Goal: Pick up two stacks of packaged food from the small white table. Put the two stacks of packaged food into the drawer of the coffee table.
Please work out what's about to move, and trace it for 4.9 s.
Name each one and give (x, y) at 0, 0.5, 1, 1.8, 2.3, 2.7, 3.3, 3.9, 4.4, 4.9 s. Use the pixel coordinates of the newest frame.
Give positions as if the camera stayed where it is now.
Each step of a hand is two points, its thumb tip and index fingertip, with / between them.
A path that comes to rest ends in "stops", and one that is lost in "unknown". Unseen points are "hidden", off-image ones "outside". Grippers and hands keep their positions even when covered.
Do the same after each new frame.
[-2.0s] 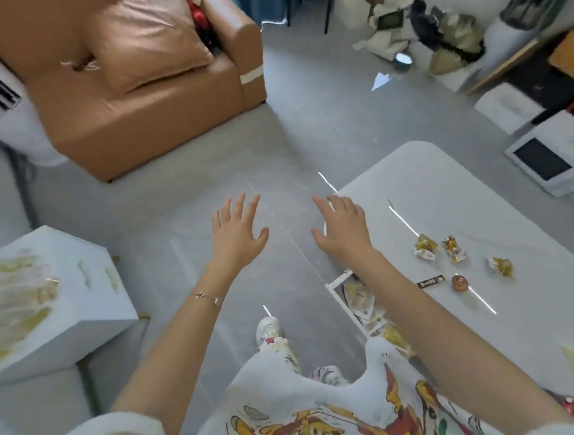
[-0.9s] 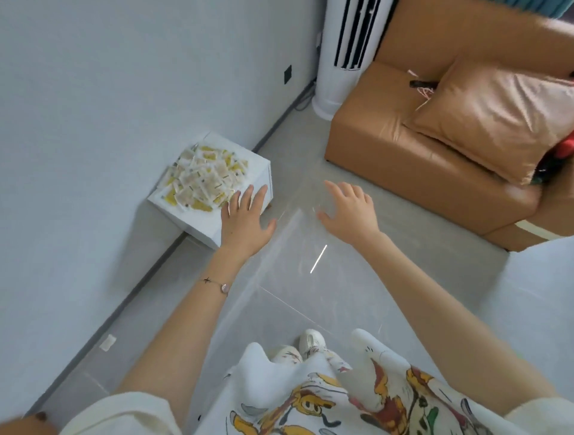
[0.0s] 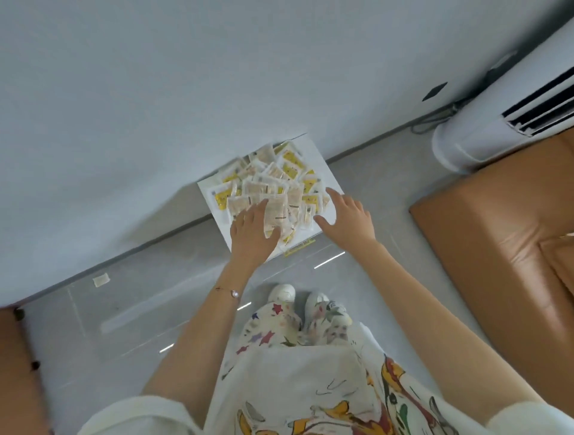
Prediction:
stack of beige-label food packets: (275, 211) (275, 211) (273, 211) (266, 216) (262, 215) (253, 207) (147, 265) outside outside outside
stack of beige-label food packets: hidden (308, 204) (311, 206) (315, 213) (315, 210) (315, 187) (214, 185) outside outside outside
left hand: (277, 225)/(262, 198) (266, 214)/(243, 199) (273, 220)/(253, 211) (265, 225)/(254, 224) (263, 224)/(257, 218) (253, 213)/(243, 211) (156, 272)/(119, 278) outside outside outside
right hand: (317, 213)/(330, 186) (303, 203)/(316, 184) (309, 209)/(324, 191) (329, 202)/(326, 203) (314, 207)/(318, 202) (318, 186)/(322, 178) (219, 179)/(223, 161) outside outside outside

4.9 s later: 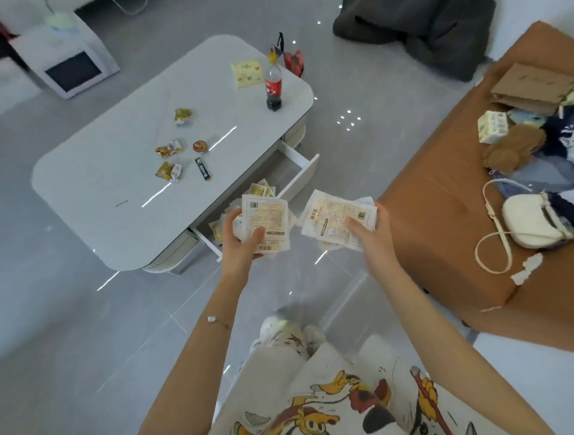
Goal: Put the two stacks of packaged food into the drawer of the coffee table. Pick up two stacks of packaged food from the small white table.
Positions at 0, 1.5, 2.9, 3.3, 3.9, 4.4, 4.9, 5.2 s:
stack of beige-label food packets: (266, 223) (229, 217) hidden hidden hidden hidden hidden hidden
stack of beige-label food packets: (337, 221) (256, 204) hidden hidden hidden hidden hidden hidden
left hand: (262, 229)/(244, 213) (230, 223)/(220, 222) (76, 415)/outside outside outside outside outside outside
right hand: (346, 221)/(363, 204) (254, 198)/(258, 192) (81, 324)/(30, 335) outside outside outside outside outside

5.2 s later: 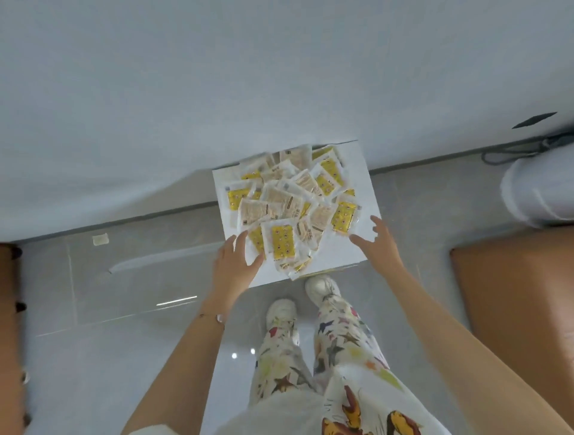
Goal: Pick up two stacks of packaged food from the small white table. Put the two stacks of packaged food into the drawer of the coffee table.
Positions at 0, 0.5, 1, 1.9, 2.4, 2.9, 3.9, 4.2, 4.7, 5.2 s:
stack of yellow food packets: (282, 240) (282, 240) (273, 239) (261, 259) (264, 256) (208, 269) outside outside outside outside
stack of beige and yellow food packets: (344, 215) (340, 211) (333, 218) (344, 229) (340, 225) (286, 235) outside outside outside outside
left hand: (262, 252)/(244, 230) (288, 243)/(255, 223) (279, 243)/(250, 230) (266, 257)/(240, 256) (272, 257)/(265, 248) (217, 270)/(184, 267) outside outside outside outside
right hand: (350, 237)/(371, 216) (320, 216)/(355, 196) (334, 218)/(349, 210) (351, 229)/(356, 221) (346, 223)/(349, 213) (291, 220)/(283, 202) outside outside outside outside

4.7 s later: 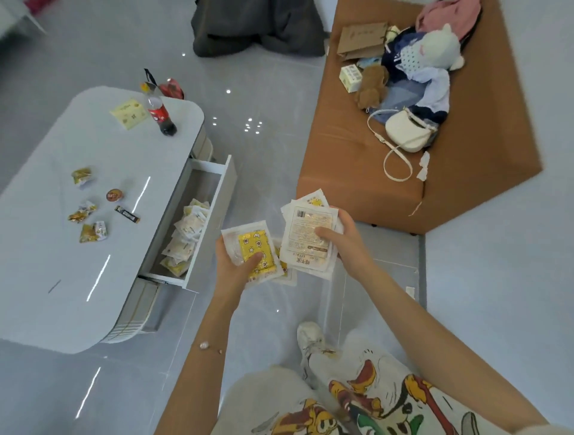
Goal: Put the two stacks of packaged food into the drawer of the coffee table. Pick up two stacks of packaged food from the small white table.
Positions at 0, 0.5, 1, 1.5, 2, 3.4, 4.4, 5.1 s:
stack of yellow food packets: (254, 252) (188, 226) (141, 225) (175, 259) (176, 254) (130, 270) hidden hidden
stack of beige and yellow food packets: (310, 237) (235, 191) (186, 176) (189, 216) (186, 224) hidden hidden hidden
left hand: (261, 253)/(234, 233) (192, 221)/(162, 216) (142, 222)/(118, 228) (174, 257)/(166, 266) (177, 252)/(167, 265) outside outside outside
right hand: (315, 232)/(320, 215) (237, 182)/(236, 169) (186, 171)/(188, 162) (190, 214)/(193, 208) (190, 219)/(191, 212) (15, 418)/outside outside outside

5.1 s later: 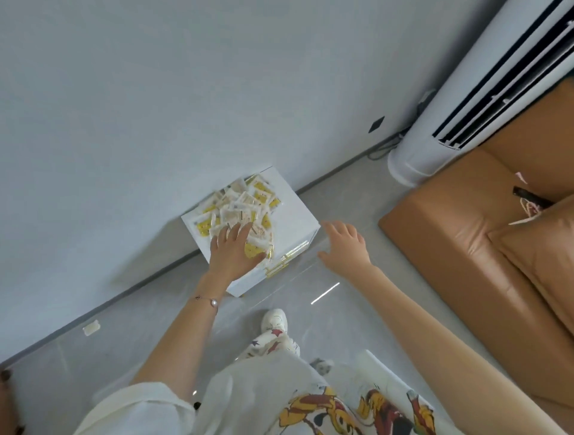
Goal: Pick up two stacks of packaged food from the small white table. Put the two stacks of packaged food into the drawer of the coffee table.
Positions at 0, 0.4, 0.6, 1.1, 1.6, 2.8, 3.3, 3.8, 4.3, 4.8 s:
stack of beige-label food packets: hidden (223, 224) (223, 224) (226, 230) (236, 224) (211, 242) (246, 243) (248, 238) (204, 269) outside
thick stack of yellow food packets: (257, 248) (257, 248) (257, 248) (252, 249) (267, 226) (248, 217) (263, 214) (259, 211) (216, 224) (93, 356)
left hand: (264, 252)/(248, 222) (252, 235)/(235, 217) (249, 233)/(229, 224) (232, 236)/(213, 226) (245, 227)/(220, 217) (217, 247)/(207, 249) (245, 249)/(246, 249) (249, 244)/(248, 244) (205, 273)/(199, 277) outside
right hand: (321, 249)/(323, 218) (287, 223)/(286, 203) (276, 231)/(277, 215) (255, 253)/(264, 233) (273, 229)/(278, 224) (250, 216)/(253, 210) (266, 215)/(267, 208) (263, 212)/(262, 204) (220, 224)/(219, 214) (99, 349)/(89, 335)

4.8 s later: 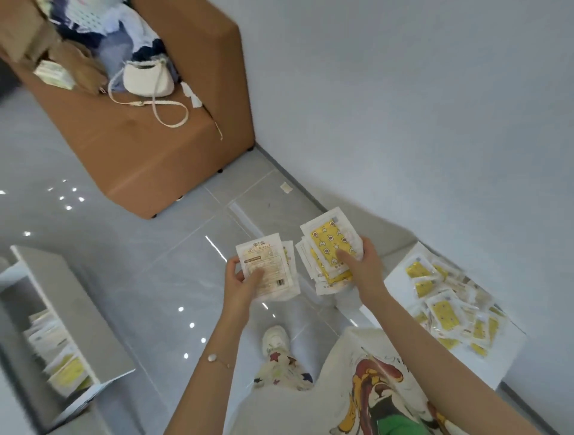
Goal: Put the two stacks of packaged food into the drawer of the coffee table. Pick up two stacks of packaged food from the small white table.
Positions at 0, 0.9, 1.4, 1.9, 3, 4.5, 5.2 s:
stack of beige-label food packets: (266, 266) (52, 259) outside outside (18, 357) hidden hidden
thick stack of yellow food packets: (329, 248) (89, 190) outside outside outside hidden hidden
left hand: (261, 270)/(250, 259) (47, 265)/(27, 272) outside outside (15, 365)/(9, 381) outside outside
right hand: (336, 250)/(346, 240) (92, 186)/(93, 172) outside outside outside outside outside

